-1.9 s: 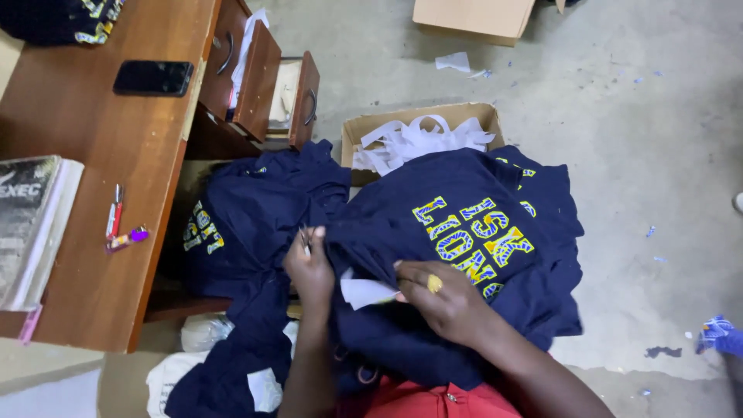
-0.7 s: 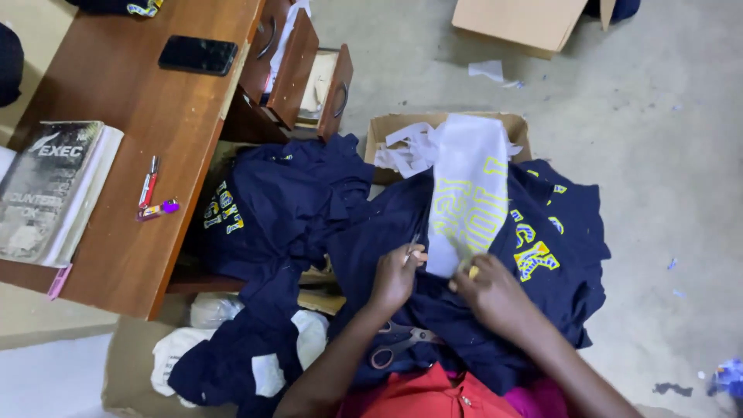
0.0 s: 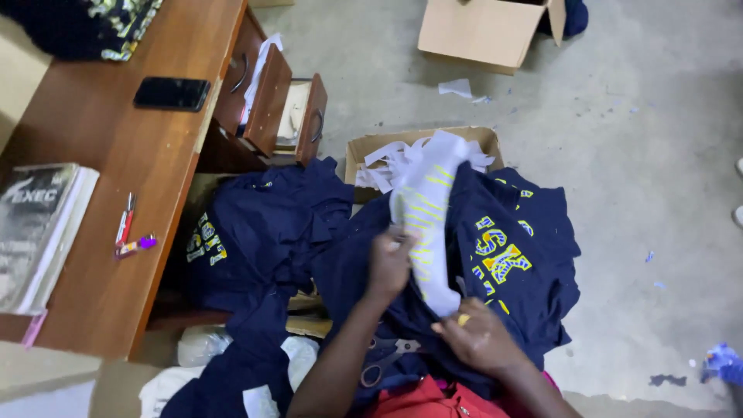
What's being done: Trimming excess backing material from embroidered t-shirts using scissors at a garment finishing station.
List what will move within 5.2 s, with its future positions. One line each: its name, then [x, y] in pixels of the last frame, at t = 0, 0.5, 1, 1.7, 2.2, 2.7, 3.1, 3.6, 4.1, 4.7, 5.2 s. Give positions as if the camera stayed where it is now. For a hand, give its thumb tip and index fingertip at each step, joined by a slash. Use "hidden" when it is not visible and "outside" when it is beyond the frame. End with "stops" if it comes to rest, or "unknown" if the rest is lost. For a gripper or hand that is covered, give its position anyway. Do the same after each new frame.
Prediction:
navy embroidered t-shirt with white backing: [401, 261] [427, 265] [423, 263] [436, 255] [442, 265] [439, 267] [436, 274] [430, 265] [439, 254] [437, 255] [443, 263]
small thread snips: [405, 259] [421, 257] [471, 333] [395, 272] [378, 253] [393, 305] [326, 281] [356, 273] [350, 276] [323, 233] [422, 329]
left hand: [414, 233]/[413, 237] [436, 248]/[447, 249] [465, 329]/[485, 307] [409, 271]/[421, 259] [392, 253]/[397, 259] [403, 315]/[410, 318] [340, 281]/[360, 273] [373, 283]/[370, 269] [374, 264]/[370, 260] [346, 238]/[339, 237] [434, 335]/[425, 299]
right hand: [434, 322]/[448, 326] [489, 268]/[448, 271] [527, 254]/[492, 246] [530, 245]/[532, 229] [508, 243]/[519, 226] [516, 254]/[520, 242] [481, 320]/[498, 297] [483, 195]/[495, 180] [533, 143]/[545, 157] [466, 302]/[450, 277] [489, 251]/[478, 248]

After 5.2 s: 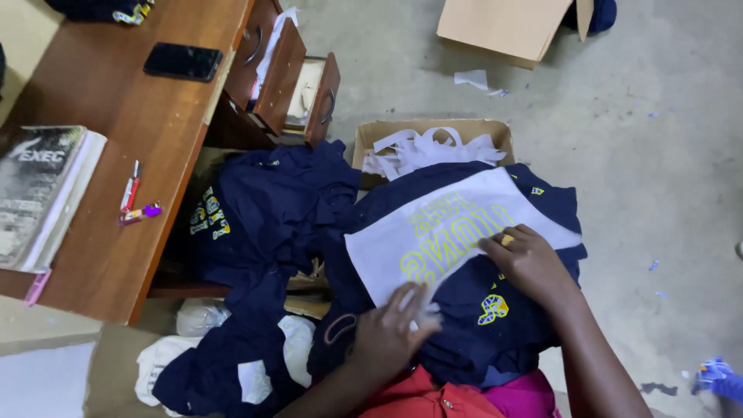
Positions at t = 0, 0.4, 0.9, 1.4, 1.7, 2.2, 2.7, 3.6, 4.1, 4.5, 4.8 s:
navy embroidered t-shirt with white backing: [447, 255] [449, 256] [413, 278] [428, 258] [430, 261] [428, 259] [432, 264] [434, 246] [437, 249] [436, 262] [414, 264]
small thread snips: [420, 319] [353, 275] [364, 286] [418, 282] [422, 331] [430, 310] [417, 227] [403, 137] [418, 201] [451, 214] [422, 188]
wide white backing strip: hidden hidden hidden hidden hidden hidden [449, 358] [405, 137] [413, 124] hidden hidden
left hand: [431, 326]/[425, 290] [358, 266]/[365, 251] [389, 283]/[382, 285] [423, 282]/[416, 249] [408, 327]/[412, 330] [431, 306]/[427, 306] [388, 341]/[392, 343] [395, 141]/[405, 137] [426, 205]/[433, 208] [444, 219]/[444, 219] [437, 193]/[435, 197]
right hand: [495, 248]/[484, 243] [451, 306]/[450, 307] [425, 341]/[428, 335] [436, 234]/[423, 237] [434, 280]/[425, 240] [422, 285]/[425, 238] [426, 286]/[430, 242] [421, 284]/[429, 233] [422, 282]/[426, 250] [409, 260]/[435, 229] [411, 261]/[435, 232]

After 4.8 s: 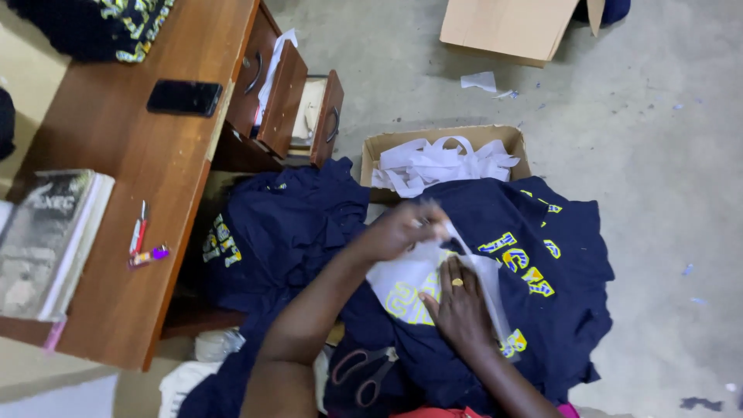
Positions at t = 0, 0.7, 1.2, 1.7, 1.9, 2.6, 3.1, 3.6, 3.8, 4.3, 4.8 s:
navy embroidered t-shirt with white backing: [424, 296] [433, 283] [431, 292] [434, 299] [440, 306] [436, 290] [416, 308] [432, 314] [423, 311] [433, 307] [457, 292]
small thread snips: [427, 221] [416, 142] [406, 187] outside hidden hidden hidden hidden hidden hidden hidden
large black-handled scissors: [366, 370] [366, 370] [366, 370] [366, 370] [377, 364] [308, 398] [385, 403] [394, 396] [399, 387] [404, 385] [410, 374]
narrow white backing strip: [456, 238] [413, 118] hidden hidden hidden hidden hidden hidden hidden hidden hidden
left hand: [443, 226]/[441, 229] [415, 144]/[421, 143] [414, 196]/[408, 185] outside/[452, 417] [373, 371]/[368, 364] outside outside outside/[364, 415] outside/[369, 406] outside outside
right hand: [421, 294]/[445, 261] [423, 298]/[445, 264] [441, 293]/[448, 266] [458, 295]/[448, 280] [449, 322]/[445, 297] [381, 297]/[390, 293] [476, 352]/[473, 336] [462, 362]/[475, 324] [439, 373]/[435, 364] [434, 388]/[431, 359] [456, 401]/[451, 373]

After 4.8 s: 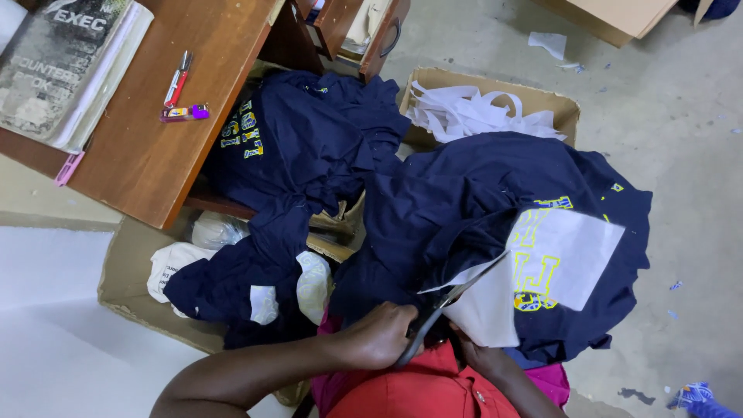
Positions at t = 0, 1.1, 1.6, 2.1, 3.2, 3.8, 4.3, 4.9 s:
navy embroidered t-shirt with white backing: [488, 244] [480, 233] [490, 244] [514, 224] [434, 236] [441, 254] [449, 247] [445, 259]
large black-handled scissors: [443, 302] [471, 271] [531, 199] [592, 59] [461, 217] [443, 284] [464, 292] [402, 344]
white backing offcuts: [488, 308] [499, 314] [510, 374] [501, 344] [447, 350] [472, 350] [460, 360] [459, 352]
left hand: [418, 340]/[406, 336] [446, 300]/[442, 283] [489, 204]/[503, 177] [545, 122]/[559, 102] [437, 252]/[435, 236] [461, 323]/[455, 301] [472, 331]/[476, 309] [372, 365]/[364, 364]
right hand: [458, 339]/[459, 315] [495, 411]/[496, 403] [530, 333]/[533, 330] [511, 296]/[498, 286] [470, 314]/[465, 312] [505, 301]/[496, 298] [489, 320]/[482, 315] [482, 306]/[520, 344]

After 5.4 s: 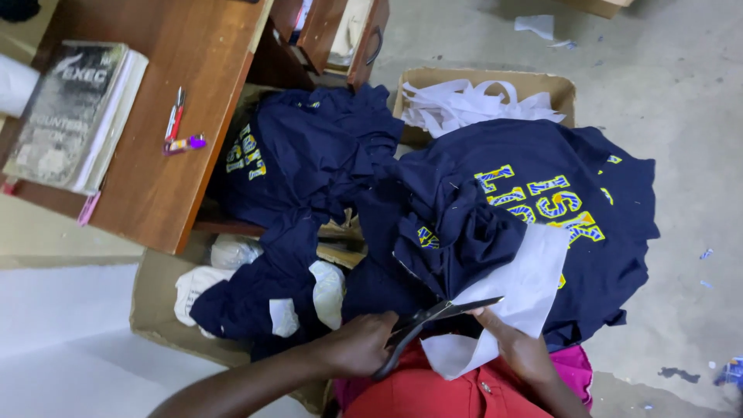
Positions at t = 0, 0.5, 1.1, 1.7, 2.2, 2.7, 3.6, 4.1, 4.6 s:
navy embroidered t-shirt with white backing: [447, 244] [437, 242] [437, 235] [417, 226] [421, 215] [295, 254] [266, 289] stops
large black-handled scissors: [432, 316] [437, 313] [439, 305] [445, 250] [464, 164] [225, 250] [402, 173] [427, 157] [548, 226]
white backing offcuts: [459, 354] [446, 358] [476, 316] [449, 296] [584, 272] [567, 264] [521, 89] [516, 99] [516, 99]
left hand: [397, 350]/[389, 342] [400, 341]/[394, 333] [408, 341]/[401, 334] [426, 281]/[413, 281] [422, 189]/[422, 177] [211, 292]/[209, 273] [406, 208]/[393, 204] [421, 194]/[411, 177] [512, 270]/[501, 239]
right hand: [480, 312]/[477, 292] [459, 324]/[460, 306] [444, 369]/[444, 355] [445, 322]/[446, 322] [562, 283]/[554, 286] [549, 276]/[546, 270] [551, 68]/[552, 68] [528, 60]/[522, 71] [527, 227]/[521, 219]

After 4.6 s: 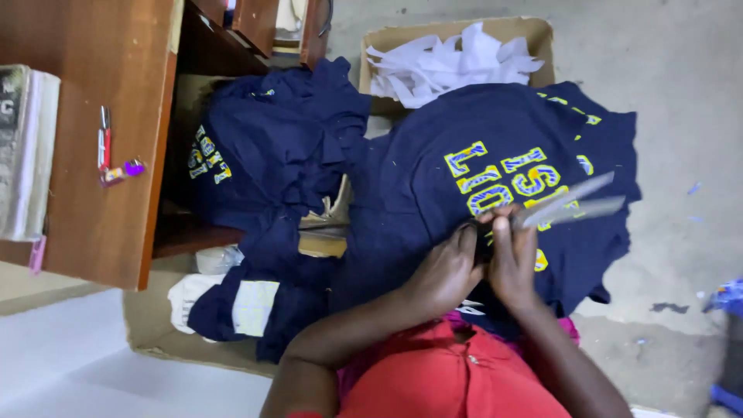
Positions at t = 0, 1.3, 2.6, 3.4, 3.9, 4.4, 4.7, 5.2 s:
small thread snips: [469, 308] [469, 308] [469, 308] [469, 308] [471, 312] [465, 321] [461, 329] [477, 268]
large black-handled scissors: [522, 218] [592, 204] [503, 251] [496, 353] [523, 346] stops
stack of navy ISK LIONS t-shirts: [493, 203] [500, 216] [499, 216] [503, 214] [498, 205] [499, 212] [497, 213] [493, 220]
left hand: [490, 268]/[476, 236] [481, 177]/[484, 170] [417, 257]/[402, 235] [426, 335]/[421, 326] [468, 322]/[459, 323] [472, 314]/[491, 304] [476, 321]/[479, 315] [487, 273]/[492, 242]
right hand: [500, 224]/[494, 214] [606, 252]/[595, 261] [619, 248]/[604, 240] [568, 236]/[555, 212] [547, 225]/[546, 208] [555, 238]/[549, 222] [554, 244]/[538, 236] [532, 267]/[521, 261]

